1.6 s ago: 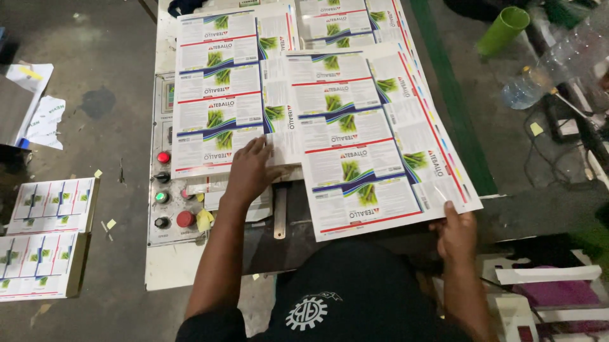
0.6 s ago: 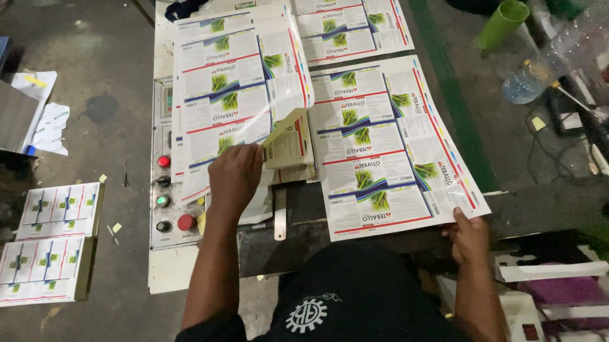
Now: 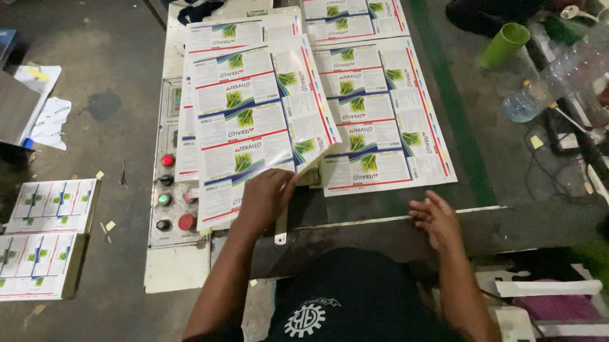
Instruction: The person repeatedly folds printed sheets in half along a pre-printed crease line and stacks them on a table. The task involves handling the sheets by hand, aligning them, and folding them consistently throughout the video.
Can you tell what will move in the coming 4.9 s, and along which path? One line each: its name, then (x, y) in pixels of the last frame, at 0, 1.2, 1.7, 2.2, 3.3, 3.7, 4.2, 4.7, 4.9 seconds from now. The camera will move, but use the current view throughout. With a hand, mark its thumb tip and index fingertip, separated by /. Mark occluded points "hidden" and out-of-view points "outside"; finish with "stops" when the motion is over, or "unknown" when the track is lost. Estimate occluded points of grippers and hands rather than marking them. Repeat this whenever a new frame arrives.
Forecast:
printed label sheet: (262, 125) (403, 151) (405, 154) (389, 136) (369, 48) stops
printed label sheet: (233, 31) (233, 31) (244, 87) (248, 117) (347, 151) (390, 157) (403, 156) (389, 136) (384, 123)
printed label sheet: hidden hidden hidden (241, 94) (241, 94) (241, 94) (242, 84) (250, 117) (251, 121)
left hand: (295, 180)/(293, 178) (281, 172)/(270, 162) (260, 133)/(256, 134) (286, 161)/(282, 162) (312, 177)/(311, 176) (287, 173)/(277, 161) (261, 132)/(258, 135) (285, 163)/(282, 162) (291, 171)/(289, 168)
right hand: (428, 200)/(427, 192) (458, 221)/(457, 214) (457, 228)/(455, 224) (438, 201)/(436, 196) (425, 209)/(421, 202) (457, 219)/(455, 212) (465, 227)/(463, 220) (443, 198)/(440, 195) (439, 193)/(435, 188)

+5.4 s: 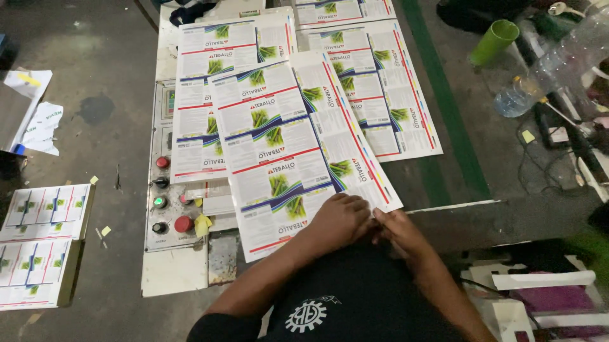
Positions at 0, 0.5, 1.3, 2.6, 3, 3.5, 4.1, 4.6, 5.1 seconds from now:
printed label sheet: (300, 154) (361, 152) (401, 154) (337, 32) stops
printed label sheet: (228, 81) (228, 81) (242, 88) (303, 152) (356, 154) (401, 156) (386, 151) (352, 39) (352, 39)
printed label sheet: hidden hidden hidden (233, 92) (233, 92) (241, 97) (244, 105) (240, 127) (291, 157)
left hand: (371, 223)/(362, 218) (291, 167)/(291, 159) (263, 135)/(261, 137) (372, 221)/(367, 210) (296, 167)/(290, 156) (280, 160)/(277, 155) (277, 156)/(275, 153) (297, 182)/(297, 174) (365, 226)/(362, 214)
right hand: (377, 212)/(369, 209) (443, 206)/(440, 199) (466, 225)/(464, 219) (381, 207)/(373, 207) (434, 206)/(431, 200) (469, 222)/(466, 217) (451, 219)/(447, 215) (433, 203)/(435, 194) (381, 213)/(375, 208)

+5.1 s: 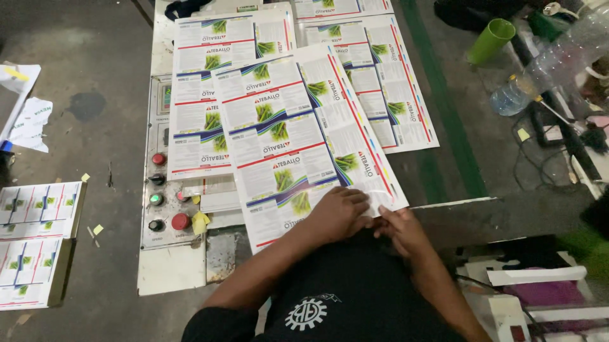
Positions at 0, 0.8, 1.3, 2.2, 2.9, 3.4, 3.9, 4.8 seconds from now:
printed label sheet: (304, 147) (399, 150) (404, 150) (374, 40) stops
printed label sheet: (226, 76) (226, 76) (249, 86) (296, 130) (347, 152) (398, 152) (399, 153) (369, 41)
printed label sheet: hidden hidden hidden (230, 37) (230, 37) (243, 92) (245, 94) (282, 146)
left hand: (367, 222)/(364, 210) (292, 166)/(282, 150) (272, 135)/(272, 132) (339, 195)/(337, 190) (293, 162)/(293, 157) (281, 162)/(275, 152) (277, 144)/(274, 144) (346, 202)/(343, 198)
right hand: (382, 209)/(375, 204) (465, 218)/(462, 211) (461, 222)/(458, 217) (411, 207)/(407, 198) (426, 205)/(423, 199) (465, 219)/(464, 212) (465, 222)/(460, 216) (391, 217)/(381, 205)

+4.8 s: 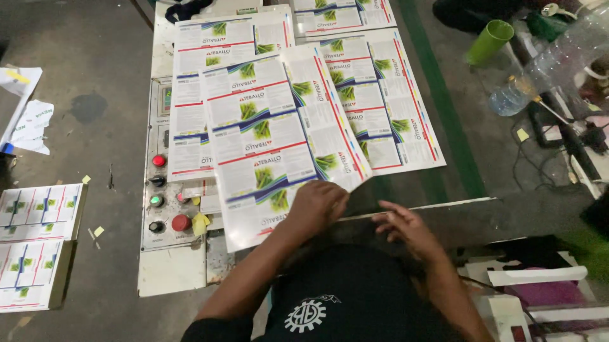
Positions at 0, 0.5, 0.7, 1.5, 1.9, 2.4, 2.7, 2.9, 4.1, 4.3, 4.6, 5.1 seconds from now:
printed label sheet: (281, 143) (333, 152) (360, 152) (398, 148) (391, 140) (353, 30) stops
printed label sheet: (221, 52) (221, 52) (221, 52) (236, 92) (248, 111) (269, 128) (305, 147) (309, 143) (393, 155) (390, 152) (379, 134) (333, 31)
printed label sheet: hidden hidden hidden hidden (231, 31) (231, 31) (231, 31) (231, 31) (234, 95) (244, 104) (244, 123) (292, 155)
left hand: (345, 201)/(342, 196) (337, 186)/(336, 179) (298, 161)/(298, 156) (267, 138)/(265, 139) (281, 154)/(277, 153) (317, 180)/(312, 180) (371, 217)/(362, 211) (365, 216)/(357, 208) (264, 139)/(262, 138) (273, 150)/(271, 149) (287, 161)/(285, 160) (362, 210)/(359, 204)
right hand: (390, 215)/(380, 204) (416, 200)/(412, 195) (437, 206)/(434, 198) (461, 219)/(459, 212) (446, 204)/(444, 196) (424, 200)/(421, 191) (385, 213)/(374, 210) (393, 207)/(387, 207) (469, 221)/(464, 216) (462, 217)/(458, 210) (448, 190)/(445, 187) (381, 221)/(371, 207)

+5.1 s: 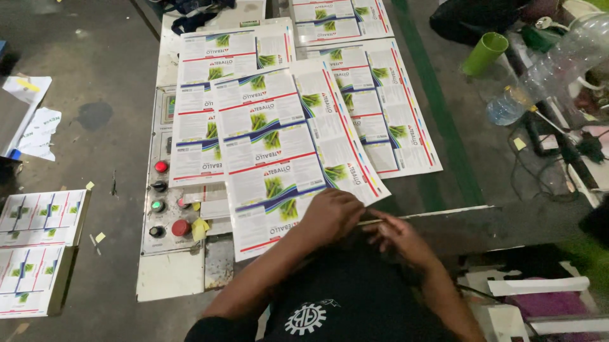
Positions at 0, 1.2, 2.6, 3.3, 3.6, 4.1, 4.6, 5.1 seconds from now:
printed label sheet: (293, 157) (395, 160) (316, 46) stops
printed label sheet: (226, 85) (240, 102) (268, 157) (321, 158) (365, 157) (393, 138) (393, 116) (386, 77)
printed label sheet: hidden hidden (192, 92) (192, 92) (192, 92) (233, 68) (291, 39) (329, 38)
left hand: (361, 214)/(358, 209) (285, 172)/(275, 154) (337, 217)/(337, 210) (299, 200)/(298, 189) (280, 180)/(255, 155) (270, 164)/(260, 161) (272, 138)/(273, 134) (297, 144)/(295, 139)
right hand: (380, 227)/(370, 213) (464, 225)/(461, 218) (367, 225)/(360, 215) (408, 218)/(404, 211) (446, 220)/(441, 214) (463, 214)/(460, 207) (447, 192)/(443, 189) (426, 141)/(420, 141)

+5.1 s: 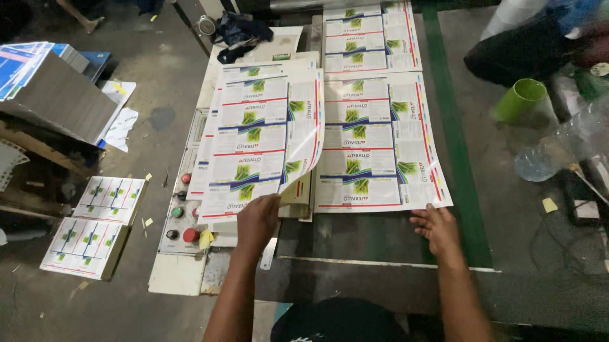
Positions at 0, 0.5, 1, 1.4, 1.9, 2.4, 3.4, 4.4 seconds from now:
printed label sheet: (381, 141) (331, 84) (331, 84) (331, 84) (331, 84) (331, 84) (331, 84) hidden
printed label sheet: (262, 143) (273, 173) (314, 191) (358, 207) (357, 220) (365, 183) (316, 102) (316, 102)
printed label sheet: (262, 70) (262, 70) (262, 70) (262, 70) (230, 153) (241, 155) (269, 185) (381, 205)
left hand: (277, 204)/(276, 198) (343, 249)/(342, 240) (304, 238)/(305, 229) (285, 232)/(264, 199) (272, 215)/(268, 215) (269, 218)/(273, 215) (311, 236)/(313, 235) (272, 221)/(266, 208)
right hand: (429, 206)/(424, 203) (350, 248)/(342, 236) (401, 253)/(400, 245) (432, 277)/(432, 269) (421, 279)/(421, 272) (409, 225)/(407, 220) (342, 255)/(337, 241) (445, 274)/(444, 267)

